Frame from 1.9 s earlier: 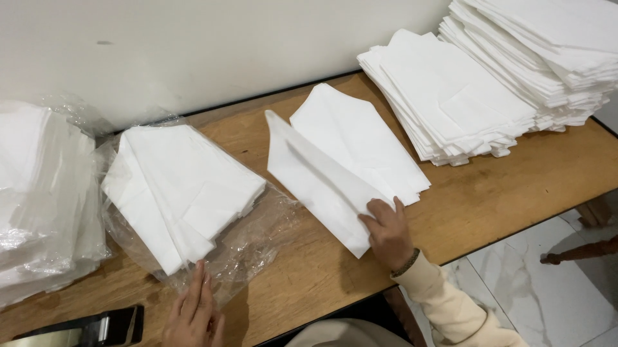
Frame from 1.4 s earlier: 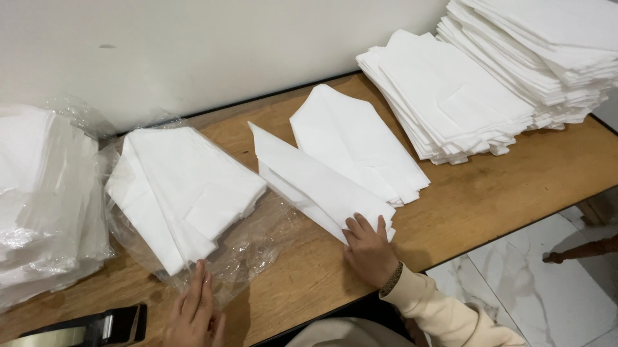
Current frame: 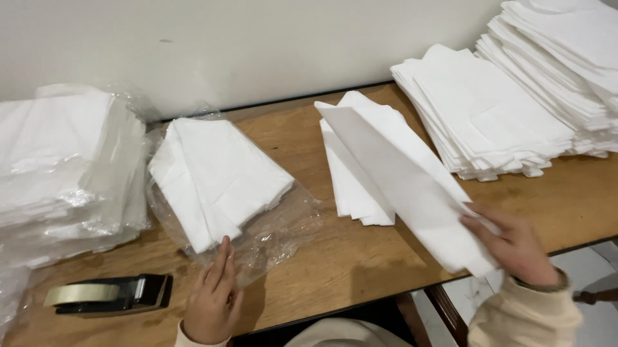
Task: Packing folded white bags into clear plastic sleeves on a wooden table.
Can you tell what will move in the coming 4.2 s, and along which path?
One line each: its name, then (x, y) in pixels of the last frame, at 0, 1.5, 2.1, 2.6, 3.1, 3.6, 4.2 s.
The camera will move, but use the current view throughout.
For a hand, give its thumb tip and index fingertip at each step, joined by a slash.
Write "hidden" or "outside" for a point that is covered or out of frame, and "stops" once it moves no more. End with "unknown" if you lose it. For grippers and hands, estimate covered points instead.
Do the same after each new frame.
folded white bags: (410, 188) (273, 256) (234, 216) (246, 234) (242, 217) (222, 191) (212, 180)
left hand: (238, 284)/(234, 251) (229, 270)/(233, 235) (232, 289)/(233, 251) (221, 298)/(231, 259) (223, 297)/(230, 260) (231, 293)/(236, 262) (224, 289)/(242, 260)
right hand: (468, 227)/(463, 210) (339, 315)/(311, 291) (259, 274)/(260, 239) (312, 234)/(311, 211) (292, 256)/(300, 233) (260, 234)/(259, 236) (242, 210)/(233, 213)

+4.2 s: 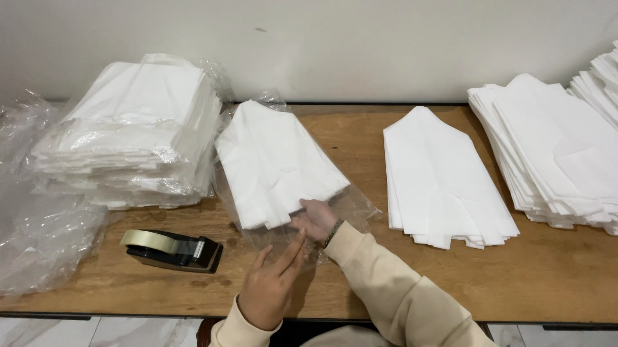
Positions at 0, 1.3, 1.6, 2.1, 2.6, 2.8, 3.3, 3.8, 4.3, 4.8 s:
folded white bags: (442, 178) (442, 178) (442, 178) (442, 178) (444, 181) (446, 178) (454, 183) (459, 177) (443, 180) (447, 177)
left hand: (282, 268)/(305, 246) (286, 261)/(298, 228) (291, 264)/(300, 229) (289, 260)/(299, 231) (293, 259)/(302, 229) (293, 259)/(303, 228) (292, 260)/(304, 231) (294, 261)/(303, 232) (295, 262)/(302, 232) (296, 266)/(302, 230)
right hand: (300, 199)/(289, 200) (343, 215)/(332, 207) (419, 203)/(408, 192) (489, 223)/(507, 221) (486, 224)/(506, 229) (494, 221)/(504, 227) (506, 227)/(524, 233) (487, 222)/(482, 229) (433, 248)/(445, 242) (447, 234)/(445, 216)

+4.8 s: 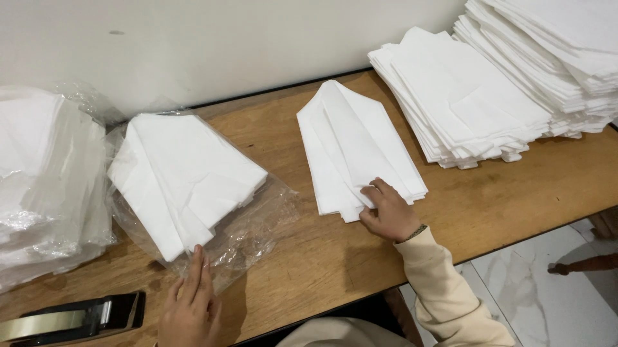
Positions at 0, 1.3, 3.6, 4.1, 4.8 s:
folded white bags: (355, 151) (379, 144) (365, 253) (282, 280) (177, 247)
clear plastic sleeve: (197, 196) (197, 196) (182, 196) (181, 193) (185, 203)
left hand: (217, 295)/(209, 258) (211, 293)/(206, 259) (175, 283)/(171, 235) (177, 271)/(165, 231) (182, 299)/(182, 259)
right hand: (367, 208)/(362, 191) (394, 187)/(398, 168) (459, 272)/(474, 282) (350, 309)/(350, 302) (249, 291)/(221, 276)

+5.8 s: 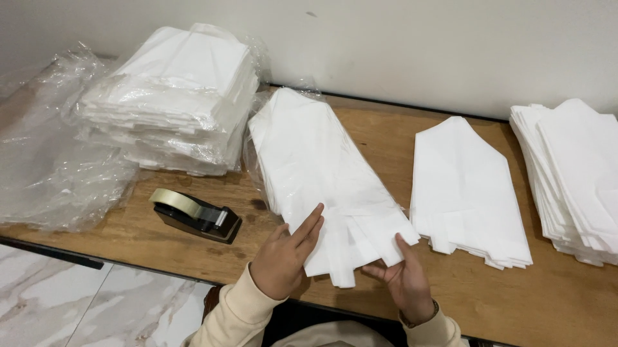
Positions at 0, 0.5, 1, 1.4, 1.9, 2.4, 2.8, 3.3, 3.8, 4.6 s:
folded white bags: (333, 202) (312, 166) (309, 158) (309, 154) stops
left hand: (291, 255)/(321, 220) (293, 261)/(321, 223) (287, 258)/(316, 222) (286, 256)/(316, 225) (279, 256)/(312, 228) (285, 248)/(311, 213) (292, 252)/(317, 217) (307, 247)/(325, 226) (311, 239)/(318, 230) (307, 248)/(327, 228)
right hand: (394, 237)/(386, 227) (350, 196)/(353, 189) (322, 226)/(331, 214) (287, 222)/(284, 198) (306, 211)/(292, 196) (300, 207)/(296, 174) (357, 222)/(354, 190) (508, 234)/(512, 231) (494, 241)/(527, 243) (491, 242)/(525, 258)

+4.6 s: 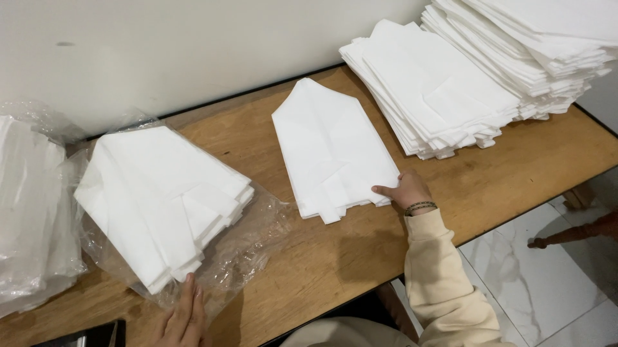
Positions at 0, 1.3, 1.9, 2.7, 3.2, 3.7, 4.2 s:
folded white bags: (331, 150) (342, 162) (335, 168) (352, 145) (360, 208) (348, 276) (281, 290)
left hand: (188, 325)/(199, 290) (182, 328)/(190, 294) (188, 330)/(186, 297) (185, 328)/(187, 296) (189, 302)/(188, 300) (189, 272)/(194, 232) (189, 265)/(186, 219)
right hand: (372, 189)/(401, 187) (379, 202)/(355, 196) (332, 237)/(336, 225) (376, 196)/(369, 187) (430, 245)/(410, 230) (449, 293)/(427, 278) (395, 339)/(362, 330)

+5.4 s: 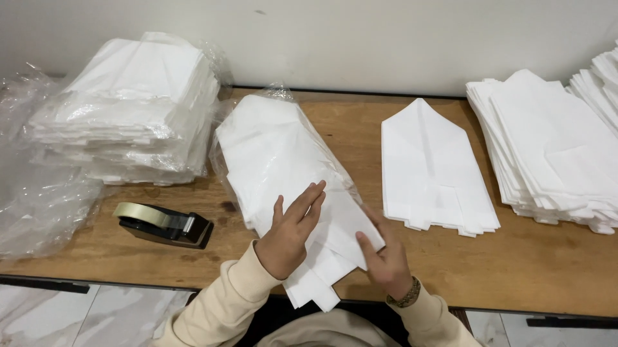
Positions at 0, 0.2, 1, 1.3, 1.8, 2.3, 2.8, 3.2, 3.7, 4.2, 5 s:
folded white bags: (304, 217) (308, 212) (279, 169) (275, 165) (267, 151) (277, 155) stops
left hand: (280, 235)/(325, 198) (282, 239)/(327, 202) (311, 264)/(329, 223) (312, 257)/(332, 230) (292, 253)/(319, 217) (279, 248)/(305, 209) (266, 251)/(291, 215) (264, 229)/(284, 210) (265, 229)/(289, 211) (267, 230)/(289, 211) (265, 237)/(286, 213)
right hand: (358, 235)/(365, 208) (361, 244)/(365, 229) (325, 212)/(307, 208) (298, 194)/(278, 223) (288, 187)/(289, 183) (330, 253)/(317, 236) (473, 213)/(491, 207) (477, 211)/(503, 218) (471, 215)/(502, 215) (495, 220)/(497, 235) (484, 225)/(496, 239)

